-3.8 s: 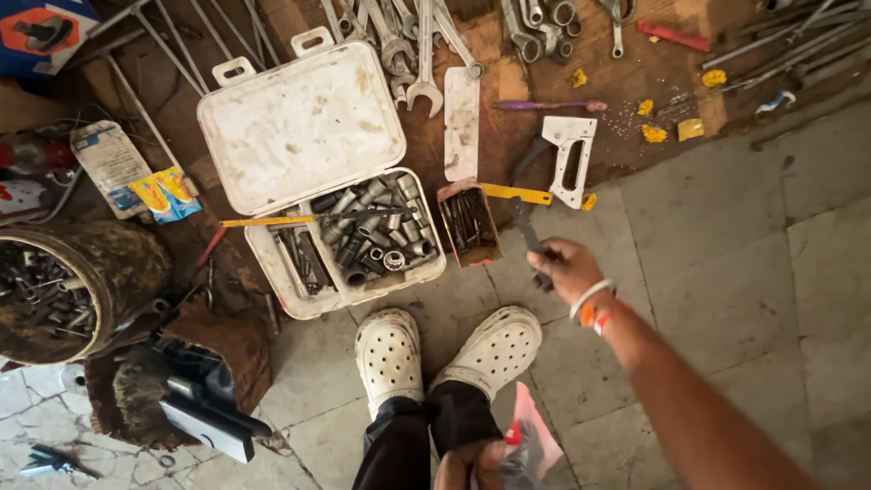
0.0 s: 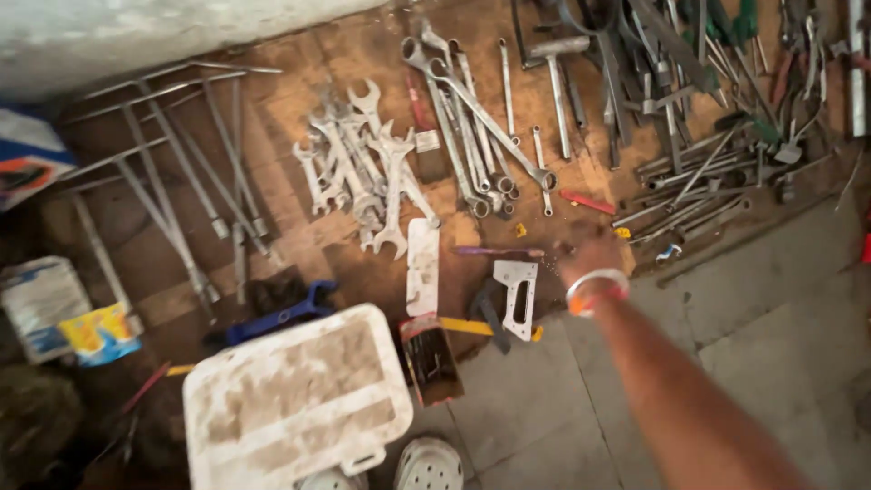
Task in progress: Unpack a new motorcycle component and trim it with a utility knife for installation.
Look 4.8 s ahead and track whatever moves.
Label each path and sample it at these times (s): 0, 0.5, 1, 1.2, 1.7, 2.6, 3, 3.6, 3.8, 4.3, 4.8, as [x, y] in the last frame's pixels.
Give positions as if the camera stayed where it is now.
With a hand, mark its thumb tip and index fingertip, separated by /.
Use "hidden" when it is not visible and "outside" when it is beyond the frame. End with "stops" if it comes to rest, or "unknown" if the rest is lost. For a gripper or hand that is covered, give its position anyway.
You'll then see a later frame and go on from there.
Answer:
red utility knife: [587, 201] [575, 248] [610, 489] outside outside outside outside outside hidden hidden outside
right hand: [558, 241]/[576, 226] [586, 269]/[599, 253] outside outside outside unknown

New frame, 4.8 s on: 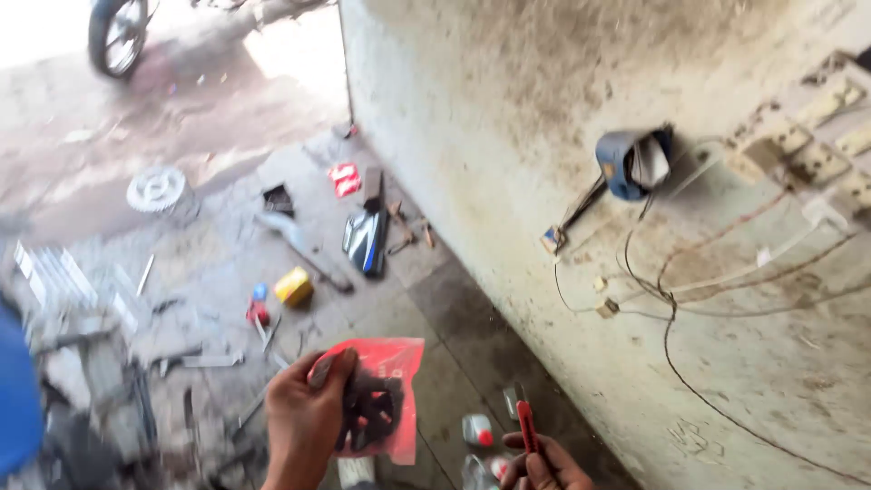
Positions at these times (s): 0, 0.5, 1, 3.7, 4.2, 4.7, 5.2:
pink plastic packet of black rubber parts: [373, 403] [317, 245] [315, 131] [370, 95] [365, 97] stops
red utility knife: [527, 429] [517, 311] [521, 195] hidden outside outside outside
left hand: [347, 349]/[352, 358] [290, 209]/[294, 215] [287, 99]/[294, 114] [359, 41]/[356, 52] [353, 44]/[351, 51] stops
right hand: [532, 448]/[517, 431] [518, 331]/[506, 334] [524, 214]/[515, 224] unknown

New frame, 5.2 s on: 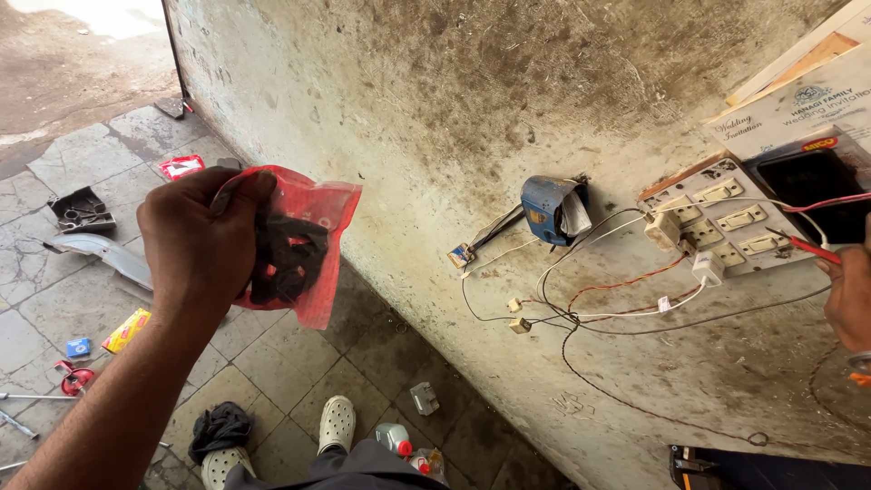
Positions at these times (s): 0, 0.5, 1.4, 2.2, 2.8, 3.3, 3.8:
right hand: [835, 258]/[836, 262] [846, 255]/[848, 262] [841, 263]/[852, 276] [827, 266]/[845, 280] [824, 257]/[838, 271] unknown

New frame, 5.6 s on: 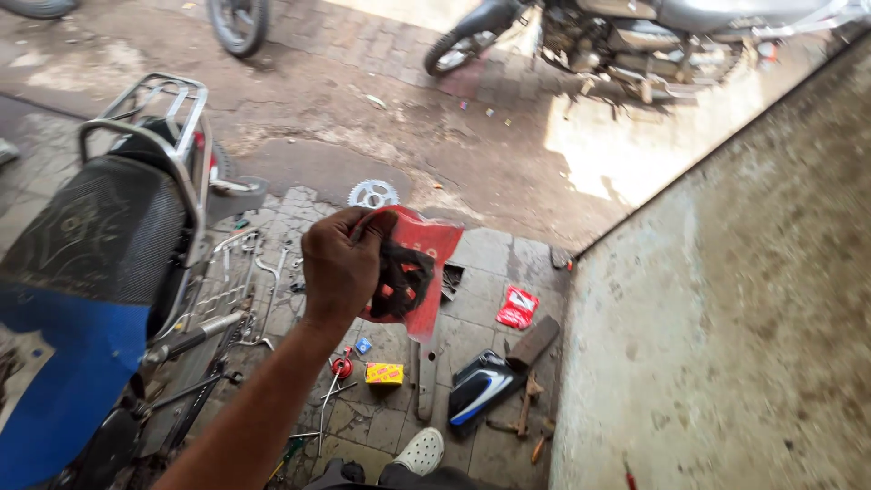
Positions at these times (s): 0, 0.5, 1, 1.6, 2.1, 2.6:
pink plastic packet of black rubber parts: [406, 275] [341, 299] [205, 392] [232, 348] [251, 271] [234, 171]
red utility knife: hidden hidden hidden [538, 404] [553, 371] [567, 339]
left hand: [390, 214]/[381, 223] [307, 243]/[305, 253] [162, 333]/[167, 347] [191, 293]/[188, 306] [202, 219]/[195, 230] [202, 132]/[198, 145]

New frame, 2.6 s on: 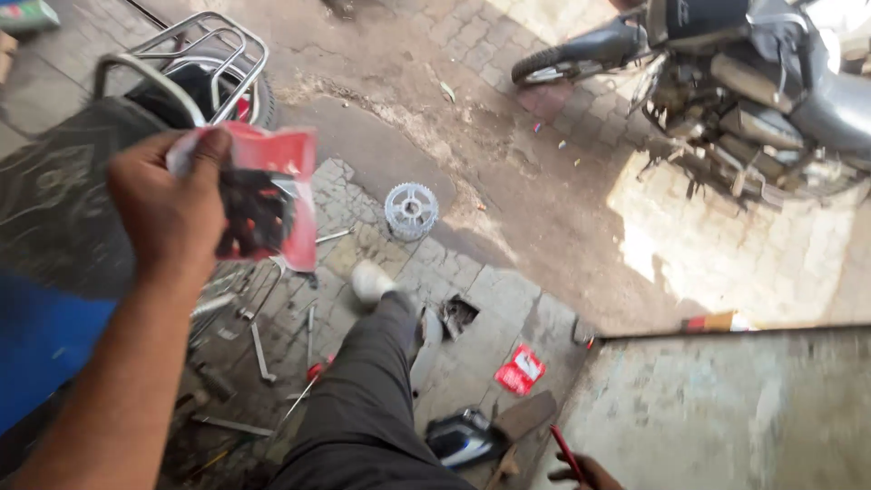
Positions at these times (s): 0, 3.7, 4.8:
pink plastic packet of black rubber parts: [259, 200] [309, 201] [354, 165]
red utility knife: [568, 456] hidden [330, 150]
left hand: [231, 142]/[222, 153] [283, 201]/[279, 230] [324, 162]/[350, 181]

